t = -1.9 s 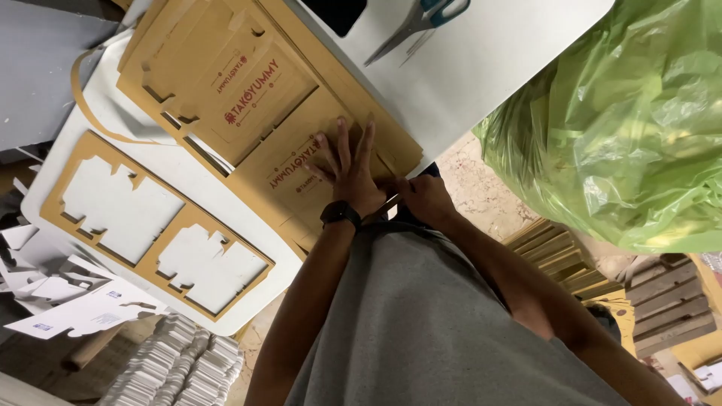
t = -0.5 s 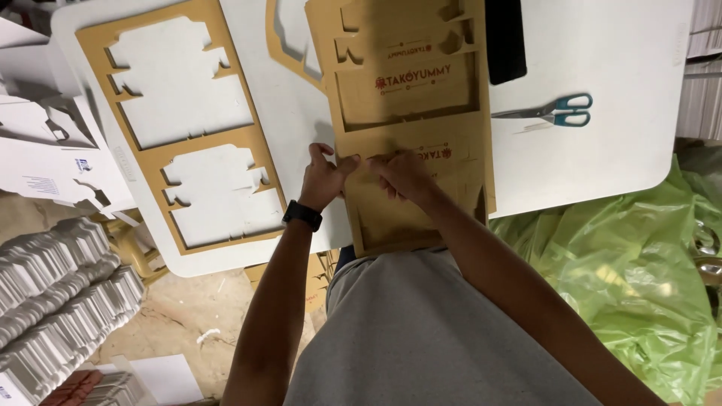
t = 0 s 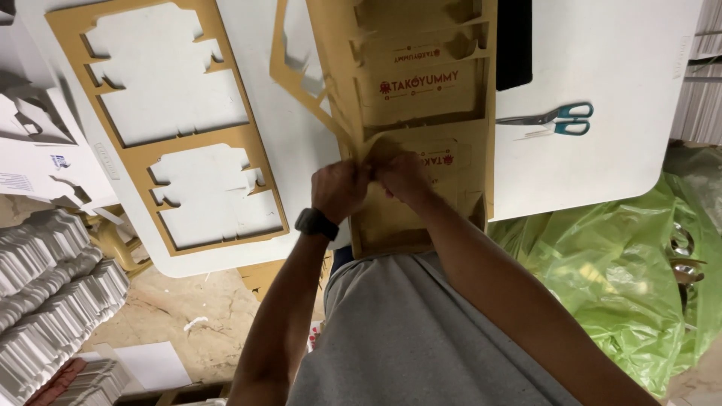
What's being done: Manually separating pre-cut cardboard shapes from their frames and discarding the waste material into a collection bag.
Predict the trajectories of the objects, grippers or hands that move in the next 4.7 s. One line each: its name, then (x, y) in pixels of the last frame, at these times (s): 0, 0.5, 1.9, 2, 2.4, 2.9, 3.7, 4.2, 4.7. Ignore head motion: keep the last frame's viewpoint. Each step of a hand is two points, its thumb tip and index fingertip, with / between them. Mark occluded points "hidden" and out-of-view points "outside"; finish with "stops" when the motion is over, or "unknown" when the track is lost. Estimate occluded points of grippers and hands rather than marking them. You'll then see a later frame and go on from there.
brown cardboard waste frames: (420, 133) (417, 131) (414, 130) (414, 132) (414, 131) (417, 128) (412, 129) (409, 152) (402, 141)
left hand: (366, 159)/(353, 183) (374, 150)/(350, 175) (352, 153)/(322, 143) (362, 157)/(336, 149) (360, 154)/(339, 155) (376, 152)/(360, 171) (366, 190)/(359, 175) (367, 191)/(357, 172) (363, 225)/(345, 200)
right hand: (379, 172)/(380, 186) (376, 176)/(375, 184) (371, 163)/(379, 185) (369, 162)/(379, 186) (369, 163)/(380, 184) (371, 168)/(380, 178) (359, 191)/(379, 176) (371, 207)/(378, 205) (371, 182)/(382, 192)

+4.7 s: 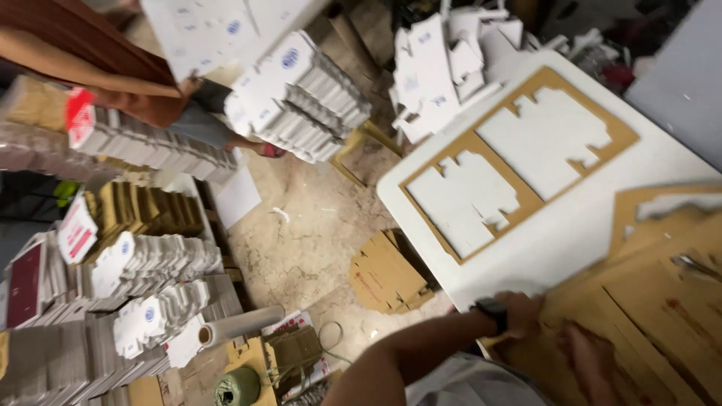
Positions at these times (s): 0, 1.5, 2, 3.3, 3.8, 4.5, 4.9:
brown cardboard waste frames: (643, 338) (632, 350) (627, 358) (618, 337) (620, 352) (615, 340) (618, 341)
left hand: (539, 331)/(539, 305) (562, 302)/(558, 298) (568, 329)/(568, 326) (560, 318)/(561, 300) (563, 346)/(580, 327) outside/(662, 338) outside/(650, 328)
right hand: (565, 323)/(556, 338) (562, 341)/(559, 351) (554, 333)/(547, 343) outside outside outside outside

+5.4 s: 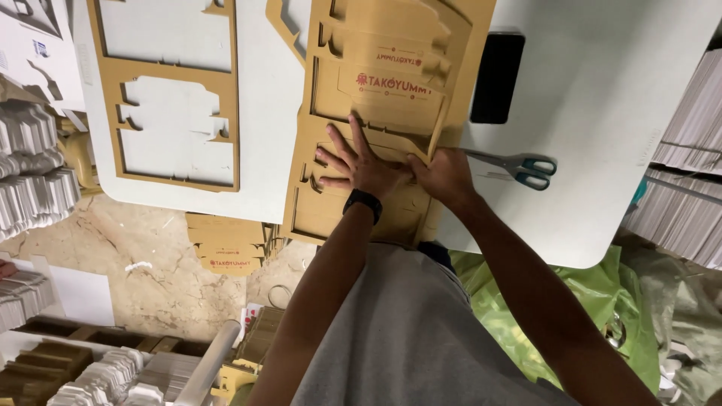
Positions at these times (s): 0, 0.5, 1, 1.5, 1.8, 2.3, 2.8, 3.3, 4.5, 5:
brown cardboard waste frames: (372, 135) (379, 132) (378, 130) (379, 134) (379, 135) (367, 138) (373, 184) (384, 141) (376, 132) (375, 127)
left hand: (408, 170)/(349, 115) (418, 168)/(347, 121) (408, 175)/(372, 145) (427, 178)/(390, 154) (411, 166)/(392, 159) (397, 156)/(387, 143) (402, 143)/(396, 125) (398, 162)/(373, 145) (431, 196)/(373, 150) (429, 189)/(370, 146)
right hand: (408, 145)/(429, 169) (421, 135)/(429, 133) (384, 150)/(387, 127) (391, 157)/(396, 140) (390, 156)/(403, 141) (364, 151)/(391, 168) (383, 206)/(410, 199) (457, 186)/(465, 186) (430, 203)/(432, 192) (424, 206)/(431, 203)

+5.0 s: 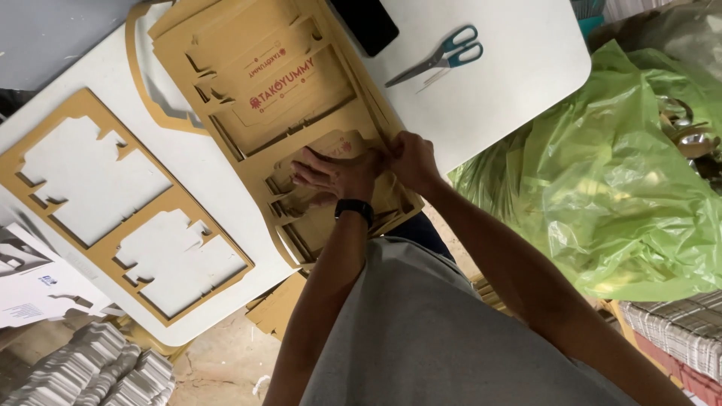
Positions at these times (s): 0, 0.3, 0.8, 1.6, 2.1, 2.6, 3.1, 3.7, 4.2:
brown cardboard waste frames: (302, 133) (301, 141) (305, 134) (307, 136) (306, 130) (314, 133) stops
left hand: (375, 141)/(302, 150) (363, 142)/(302, 148) (368, 148)/(301, 148) (369, 147)/(304, 150) (368, 147)/(300, 151) (371, 143)/(302, 152) (362, 142)/(299, 152) (384, 160)/(388, 172) (372, 155)/(378, 157)
right hand: (390, 157)/(394, 150) (387, 168)/(388, 162) (380, 164)/(393, 158) (378, 159)/(390, 144) (372, 150)/(390, 135) (374, 153)/(392, 136) (392, 150)/(392, 142) (393, 161)/(399, 156) (396, 149)/(400, 140)

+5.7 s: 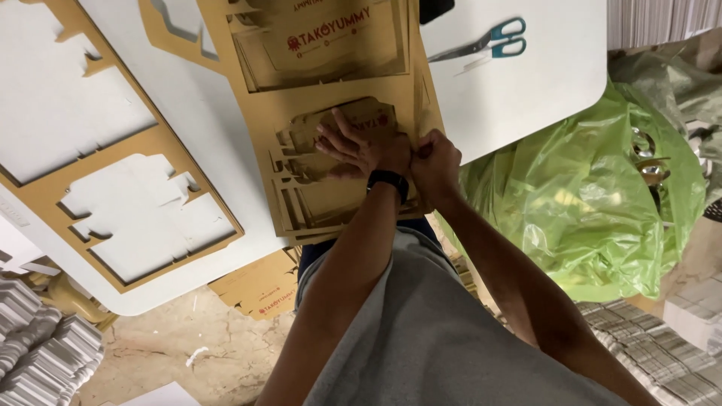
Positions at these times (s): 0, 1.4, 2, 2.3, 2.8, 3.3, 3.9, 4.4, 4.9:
brown cardboard waste frames: (329, 95) (343, 82) (325, 89) (324, 88) (323, 75) (324, 81) (323, 87) (339, 84) (333, 90)
left hand: (407, 136)/(369, 128) (409, 158)/(349, 101) (408, 160)/(382, 104) (403, 151)/(384, 106) (401, 155)/(380, 107) (395, 134)/(363, 115) (387, 110)/(308, 118) (375, 128)/(333, 128) (305, 121)/(272, 77)
right hand: (416, 152)/(421, 150) (418, 119)/(423, 141) (390, 117)/(410, 127) (384, 113)/(393, 129) (397, 80)/(401, 97) (403, 84)/(391, 93) (400, 96)/(402, 106) (418, 89)/(405, 113) (410, 93)/(404, 99)

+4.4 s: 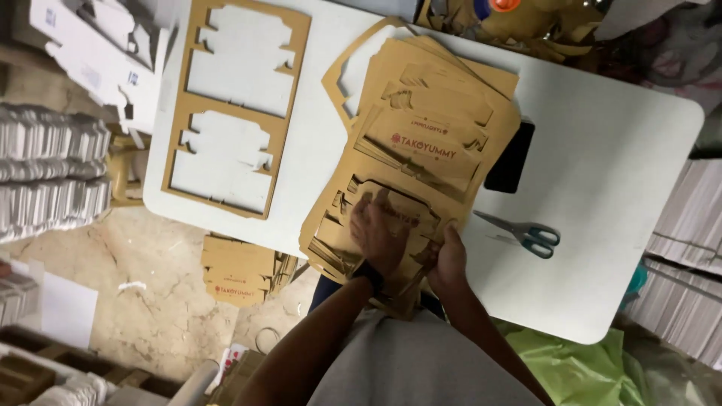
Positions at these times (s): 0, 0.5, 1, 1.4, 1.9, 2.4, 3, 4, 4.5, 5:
brown cardboard waste frames: (406, 180) (402, 181) (409, 187) (471, 200) (317, 143) (175, 102) (223, 101) stops
left hand: (408, 224)/(382, 202) (369, 185)/(371, 147) (371, 191)/(385, 161) (421, 215)/(450, 177) (212, 177)/(171, 113) (116, 123)/(94, 83) (187, 109)/(181, 81) (196, 119)/(173, 78) (340, 172)/(337, 172) (397, 243)/(405, 215)
right hand: (453, 221)/(434, 229) (446, 220)/(441, 221) (424, 224)/(451, 197) (502, 243)/(533, 214) (409, 174)/(444, 116) (245, 129)/(257, 88) (263, 128)/(272, 106) (272, 141)/(281, 116) (431, 241)/(451, 238) (439, 246)/(441, 246)

